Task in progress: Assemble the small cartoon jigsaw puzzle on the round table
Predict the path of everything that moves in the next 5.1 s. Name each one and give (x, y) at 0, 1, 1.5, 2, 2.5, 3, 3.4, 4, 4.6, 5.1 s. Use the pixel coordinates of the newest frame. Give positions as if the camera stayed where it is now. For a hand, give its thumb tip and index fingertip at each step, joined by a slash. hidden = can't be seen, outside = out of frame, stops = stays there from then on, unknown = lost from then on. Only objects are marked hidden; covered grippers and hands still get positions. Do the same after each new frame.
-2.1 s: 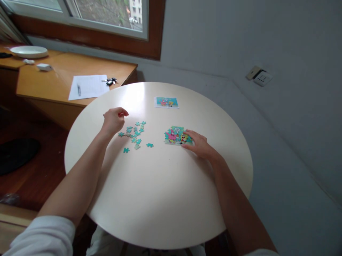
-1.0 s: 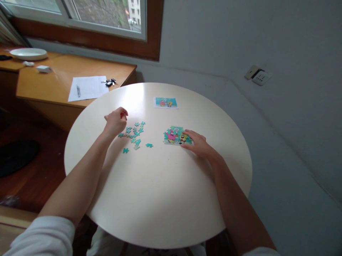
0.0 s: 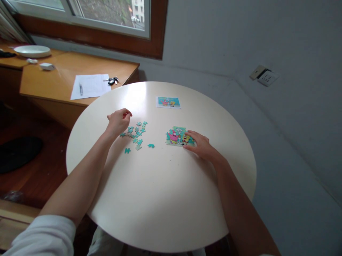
left hand: (128, 115)/(132, 117) (127, 119)/(134, 118) (128, 121)/(136, 120) (136, 119)/(138, 119) (138, 121)/(139, 122) (136, 118)/(138, 119) (130, 113)/(132, 113) (131, 112)/(135, 114) (132, 117)/(136, 120) (135, 120)/(138, 120)

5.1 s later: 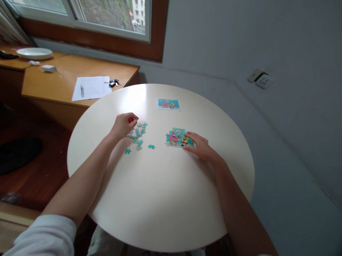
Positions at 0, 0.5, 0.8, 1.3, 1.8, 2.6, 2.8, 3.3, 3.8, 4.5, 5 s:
partly assembled cartoon jigsaw puzzle: (180, 139) (180, 139) (180, 139) (180, 139) (180, 139) (178, 139) (176, 141) (173, 145) (173, 146) stops
small turquoise jigsaw piece: hidden hidden hidden (136, 138) (136, 137) (144, 131) (144, 131) (151, 135) (156, 140) (157, 143) (157, 143)
left hand: (135, 121)/(138, 122) (136, 134)/(135, 135) (137, 138)/(135, 138) (136, 138)/(137, 138) (136, 138)/(136, 138) (142, 131)/(143, 133) (144, 130)/(144, 131) (150, 137)/(150, 136) (154, 139)/(154, 140) (153, 143)/(156, 144) (154, 143)/(157, 144)
right hand: (184, 146)/(183, 136) (184, 146)/(183, 136) (184, 146)/(183, 136) (184, 146)/(183, 136) (184, 146)/(183, 136) (182, 148)/(181, 138) (181, 149)/(179, 139) (178, 155)/(175, 143) stops

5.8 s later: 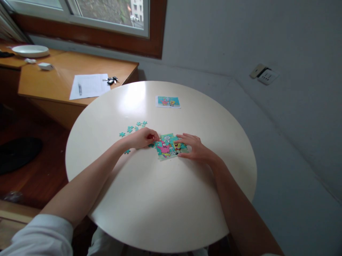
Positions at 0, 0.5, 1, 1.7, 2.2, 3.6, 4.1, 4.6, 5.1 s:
left hand: (153, 141)/(157, 143) (154, 142)/(158, 143) (155, 141)/(159, 143) (156, 142)/(159, 144) (156, 143)/(160, 145) (153, 141)/(155, 144) (152, 140)/(155, 142) (145, 133)/(148, 134) (139, 125)/(143, 126)
right hand: (178, 155)/(174, 143) (178, 156)/(174, 144) (178, 155)/(174, 143) (178, 155)/(174, 144) (178, 155)/(173, 144) (183, 139)/(179, 136) (185, 137)/(181, 136) (187, 136)/(183, 137) (187, 136)/(183, 138)

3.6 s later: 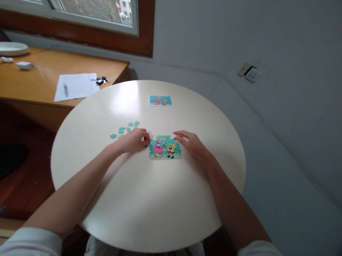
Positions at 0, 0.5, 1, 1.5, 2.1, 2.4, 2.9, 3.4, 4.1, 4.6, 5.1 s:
small turquoise jigsaw piece: hidden hidden hidden hidden (135, 128) (135, 128) (135, 128) (136, 128) (139, 130) (140, 130) (144, 128)
left hand: (146, 141)/(148, 144) (145, 140)/(148, 142) (138, 134)/(141, 135) (130, 126)/(135, 127) (122, 117)/(126, 117) (125, 118)/(127, 117) (130, 122)/(132, 122) (135, 126)/(138, 126) (139, 130)/(138, 130) (137, 131)/(139, 131) (142, 128)/(143, 129)

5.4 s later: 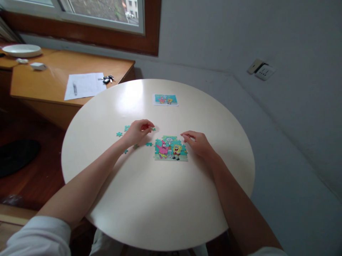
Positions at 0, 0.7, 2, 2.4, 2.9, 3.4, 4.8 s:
small turquoise jigsaw piece: (153, 129) (159, 133) (161, 136) (161, 137) stops
left hand: (151, 129)/(153, 129) (157, 132)/(157, 132) (159, 135)/(161, 137) (159, 136)/(162, 138) (159, 138)/(163, 139) (160, 139)/(161, 140) (135, 119)/(140, 119)

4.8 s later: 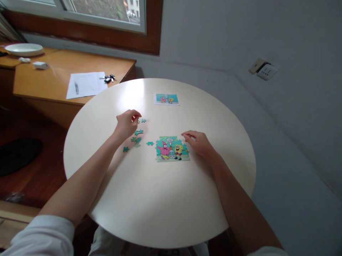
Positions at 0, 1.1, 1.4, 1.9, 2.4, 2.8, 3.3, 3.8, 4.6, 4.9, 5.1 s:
small turquoise jigsaw piece: (137, 122) (137, 122) (137, 122) (137, 123) (138, 127) (137, 129) (134, 133) (134, 138) (139, 134) (147, 135) (152, 135)
left hand: (136, 118)/(141, 119) (132, 122)/(135, 121) (130, 124)/(136, 119) (140, 125)/(141, 125) (140, 129)/(141, 131) (136, 129)/(138, 130) (134, 136)/(133, 136) (131, 142)/(131, 141) (136, 138)/(134, 136) (145, 136)/(145, 136) (150, 134)/(150, 136)

